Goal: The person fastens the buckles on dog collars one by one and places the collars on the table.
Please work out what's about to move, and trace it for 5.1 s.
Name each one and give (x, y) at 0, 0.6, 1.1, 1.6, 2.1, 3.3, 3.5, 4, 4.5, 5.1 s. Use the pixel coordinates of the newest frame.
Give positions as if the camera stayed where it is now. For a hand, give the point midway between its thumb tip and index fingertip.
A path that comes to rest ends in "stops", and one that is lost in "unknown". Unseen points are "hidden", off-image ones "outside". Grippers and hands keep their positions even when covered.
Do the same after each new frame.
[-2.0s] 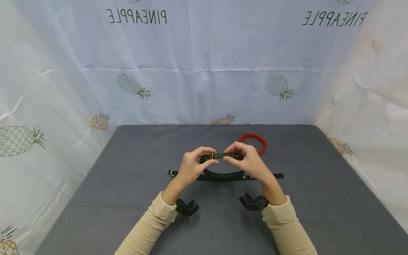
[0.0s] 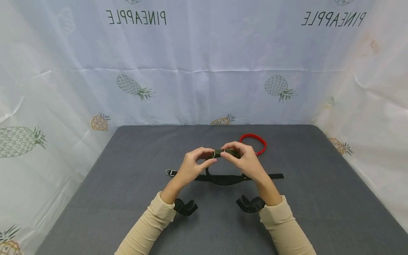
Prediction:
left hand: (216, 159) (216, 159) (217, 160) (214, 155) (215, 157) (202, 146) (198, 144) (199, 143) (203, 147) (213, 157)

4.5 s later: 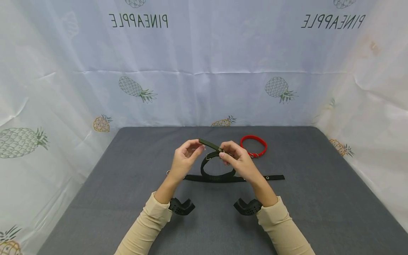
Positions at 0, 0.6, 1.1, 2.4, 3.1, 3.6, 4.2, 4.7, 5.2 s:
left hand: (204, 148) (214, 158) (213, 159) (217, 161) (213, 156) (214, 156) (217, 160) stops

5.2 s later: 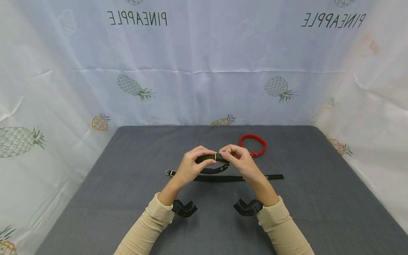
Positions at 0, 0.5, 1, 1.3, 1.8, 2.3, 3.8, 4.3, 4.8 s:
olive green dog collar: (212, 164) (212, 164) (211, 164) (211, 164) (211, 164) (209, 159) (213, 145) (216, 137) (216, 135)
left hand: (215, 160) (217, 161) (214, 158) (214, 159) (214, 160) (205, 149) (192, 142) stops
right hand: (224, 159) (222, 160) (219, 158) (221, 160) (221, 161) (221, 155) (226, 143) (225, 138) (223, 139)

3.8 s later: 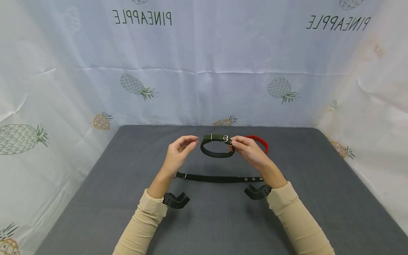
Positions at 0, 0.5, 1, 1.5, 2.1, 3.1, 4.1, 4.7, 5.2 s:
olive green dog collar: (217, 146) (220, 138) (219, 136) (219, 136) (219, 140) stops
left hand: (196, 142) (195, 142) (195, 142) (194, 142) (194, 142) (193, 142) (193, 144) (186, 151) (179, 160)
right hand: (229, 144) (228, 139) (226, 140) (224, 142) (223, 146) (217, 152) (231, 149) (256, 161) (270, 167)

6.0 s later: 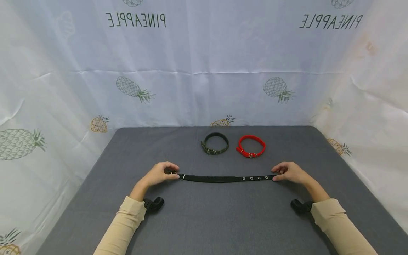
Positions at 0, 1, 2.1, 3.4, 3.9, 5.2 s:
black dog collar: (223, 179) (223, 178) (224, 160) (222, 159) (222, 162) (223, 159)
left hand: (177, 175) (177, 178) (173, 160) (189, 147) (193, 142) (206, 153)
right hand: (274, 177) (275, 178) (277, 162) (256, 142) (245, 140) (224, 147)

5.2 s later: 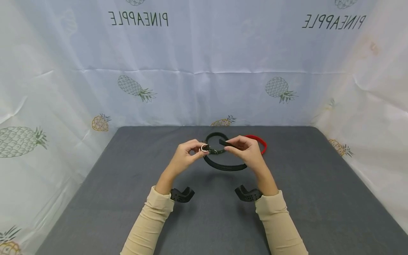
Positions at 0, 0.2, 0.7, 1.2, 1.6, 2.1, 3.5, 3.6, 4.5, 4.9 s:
black dog collar: (225, 159) (226, 158) (225, 158) (224, 159) (224, 161) (221, 163) (221, 168) (221, 169) (214, 166) (215, 164)
left hand: (208, 153) (210, 155) (213, 157) (213, 159) (213, 161) (212, 162) (216, 150) stops
right hand: (226, 147) (225, 148) (222, 155) (220, 158) (220, 160) (216, 162) (219, 151) (220, 150) (218, 150) (214, 150)

